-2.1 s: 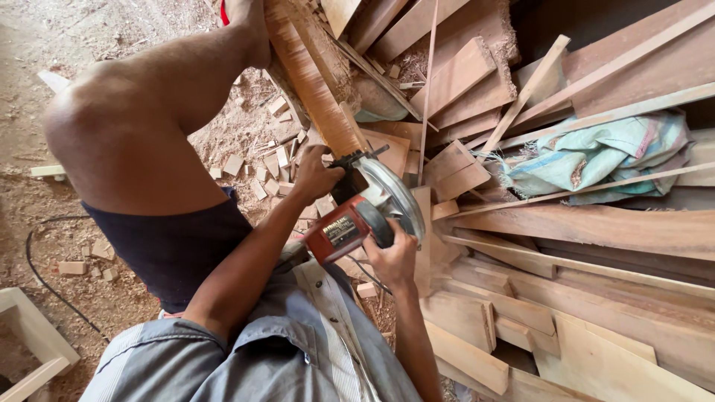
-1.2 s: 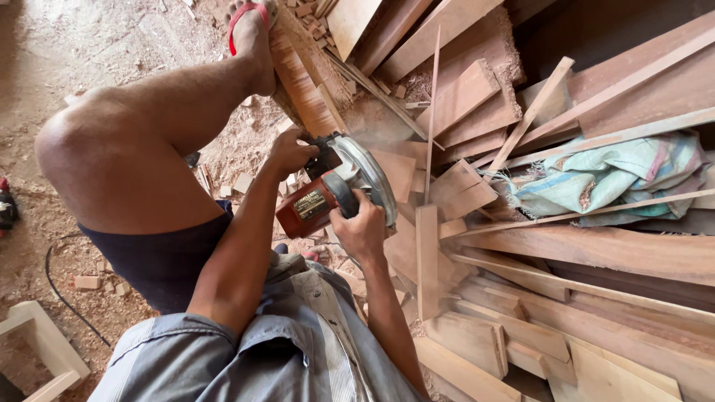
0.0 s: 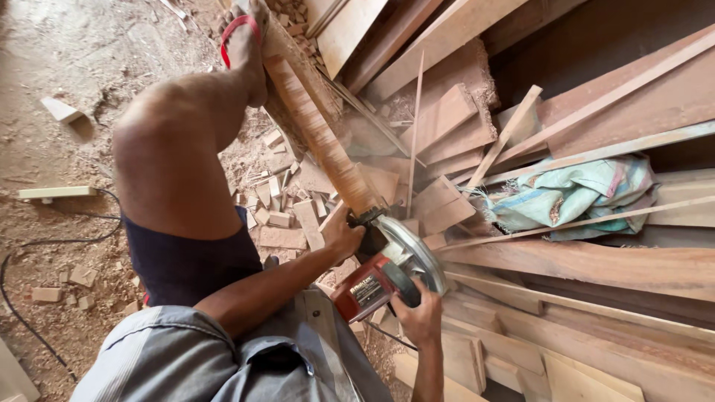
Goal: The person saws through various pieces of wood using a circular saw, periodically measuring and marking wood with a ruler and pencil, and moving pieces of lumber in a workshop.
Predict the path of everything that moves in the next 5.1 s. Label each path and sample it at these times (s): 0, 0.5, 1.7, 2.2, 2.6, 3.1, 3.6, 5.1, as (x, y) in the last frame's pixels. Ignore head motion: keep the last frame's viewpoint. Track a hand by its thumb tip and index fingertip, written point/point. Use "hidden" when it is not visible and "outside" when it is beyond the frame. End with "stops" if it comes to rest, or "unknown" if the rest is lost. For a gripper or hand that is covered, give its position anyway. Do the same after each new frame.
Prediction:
red circular saw: (389, 268) (379, 254) (352, 205) (342, 190) (337, 178) (328, 168) (319, 160) outside
long orange-brown wooden plank: (315, 128) (315, 128) (315, 128) (315, 128) (315, 128) (315, 128) (315, 128) (416, 73)
left hand: (360, 227)/(353, 210) (354, 219)/(347, 205) (328, 173)/(313, 148) (318, 159)/(313, 144) (310, 151)/(308, 138) (301, 136)/(301, 120) (291, 125)/(294, 118) (413, 109)/(400, 75)
right hand: (394, 292)/(399, 287) (386, 280)/(394, 272) (355, 222)/(362, 214) (344, 204)/(349, 196) (338, 193)/(341, 188) (328, 185)/(334, 168) (321, 171)/(327, 152) outside

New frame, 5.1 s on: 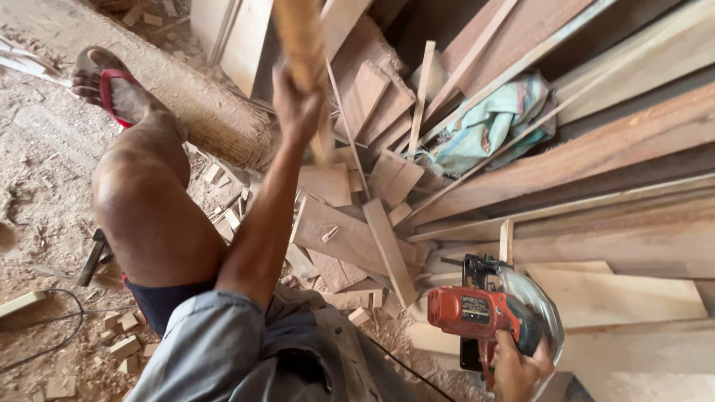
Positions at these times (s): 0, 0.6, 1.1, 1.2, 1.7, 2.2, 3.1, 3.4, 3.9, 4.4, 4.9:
red circular saw: (494, 315) (489, 326) (464, 315) (455, 309) (422, 287) (417, 282) (380, 249) (365, 241) (344, 223) (320, 206) (293, 187)
long orange-brown wooden plank: (304, 50) (269, 129) (268, 165) (282, 175) (294, 175) stops
left hand: (318, 87)/(295, 60) (304, 162)/(318, 139) (280, 159)/(278, 146) (289, 175)/(281, 161) (385, 257)/(361, 243) (377, 256)/(357, 241) (338, 230)/(320, 212) (326, 220)/(318, 205) (305, 203)/(284, 183) (282, 184)/(256, 165) (256, 169)/(251, 164)
right hand: (502, 328)/(515, 318) (492, 342)/(501, 328) (472, 333)/(483, 311) (461, 325)/(474, 302) (434, 308)/(437, 293) (433, 304)/(435, 295) (392, 274)/(396, 262) (374, 262)/(379, 252) (350, 240)/(357, 227) (327, 222)/(328, 211) (298, 196)/(299, 186)

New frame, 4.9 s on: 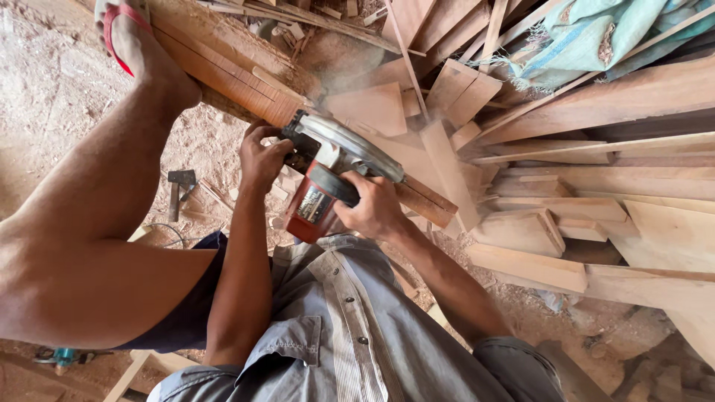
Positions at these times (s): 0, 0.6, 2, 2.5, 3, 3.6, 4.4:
red circular saw: (333, 170) (304, 146) (547, 290) (504, 295) (488, 271) (480, 262) (502, 288)
long orange-brown wooden plank: (259, 98) (259, 98) (306, 118) (336, 144) stops
left hand: (289, 142)/(283, 132) (254, 127)/(249, 110) (325, 114)/(318, 105) (398, 196)/(382, 182) (438, 236)/(415, 201) (432, 229)/(416, 200) (454, 250)/(420, 207)
right hand: (338, 198)/(338, 183) (302, 174)/(299, 151) (546, 311)/(572, 285) (511, 317)/(507, 296) (501, 306)/(504, 296) (495, 298)/(497, 292) (516, 327)/(516, 302)

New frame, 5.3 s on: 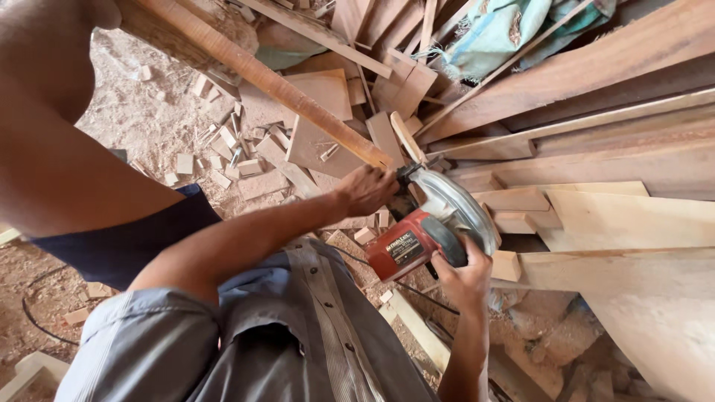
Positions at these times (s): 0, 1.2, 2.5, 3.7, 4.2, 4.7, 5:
red circular saw: (433, 227) (432, 233) (413, 206) (381, 181) (355, 165) (330, 147) (314, 133)
left hand: (391, 197)/(386, 186) (379, 197)/(376, 206) (368, 180)/(356, 155) (335, 158)/(320, 129) (309, 140)/(298, 117) (283, 123)/(276, 95) (269, 112)/(267, 89)
right hand: (439, 251)/(445, 236) (442, 264)/(444, 250) (429, 238)/(430, 226) (392, 205)/(395, 193) (367, 190)/(367, 177) (337, 168)/(341, 153) (321, 155)/(321, 141)

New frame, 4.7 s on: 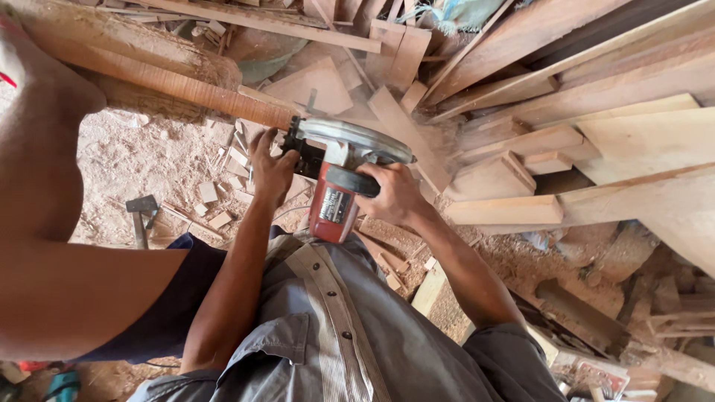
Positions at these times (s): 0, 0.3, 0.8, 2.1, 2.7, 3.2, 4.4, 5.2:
red circular saw: (344, 170) (325, 160) (291, 146) (252, 129) (342, 163) (314, 153) (252, 130) (219, 119)
left hand: (291, 155)/(276, 127) (275, 150)/(265, 126) (240, 137)/(219, 107) (203, 119)/(208, 108) (291, 144)/(286, 127) (264, 138)/(244, 118) (200, 122)/(199, 105) (168, 105)/(159, 84)
right hand: (359, 195)/(359, 178) (339, 186)/(335, 171) (299, 172)/(291, 150) (253, 153)/(249, 132) (352, 184)/(352, 170) (323, 176)/(321, 158) (256, 154)/(249, 128) (217, 139)/(211, 119)

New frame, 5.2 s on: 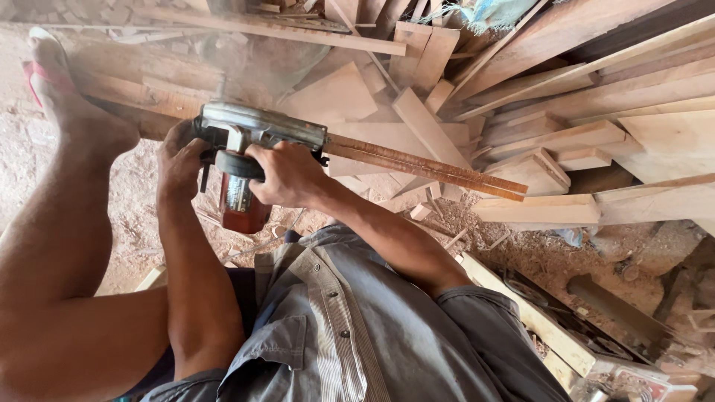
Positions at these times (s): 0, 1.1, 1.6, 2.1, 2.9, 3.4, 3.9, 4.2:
red circular saw: (255, 151) (304, 179) (485, 251) (501, 281) (499, 291) (487, 282) (485, 277) (489, 269)
long orange-brown wooden plank: (190, 109) (190, 109) (228, 94) (370, 2) (316, 120) (273, 146) (301, 368) (301, 368)
left hand: (206, 139)/(196, 117) (217, 139)/(228, 138) (306, 124)/(286, 108) (351, 53)/(337, 24) (378, 141)/(405, 123) (333, 155)/(324, 148) outside outside
right hand: (256, 177)/(249, 156) (294, 206)/(269, 177) (473, 270)/(480, 242) (471, 304)/(481, 277) (480, 310)/(493, 280) (475, 299)/(484, 269) (469, 297)/(477, 265) (471, 300)/(475, 269)

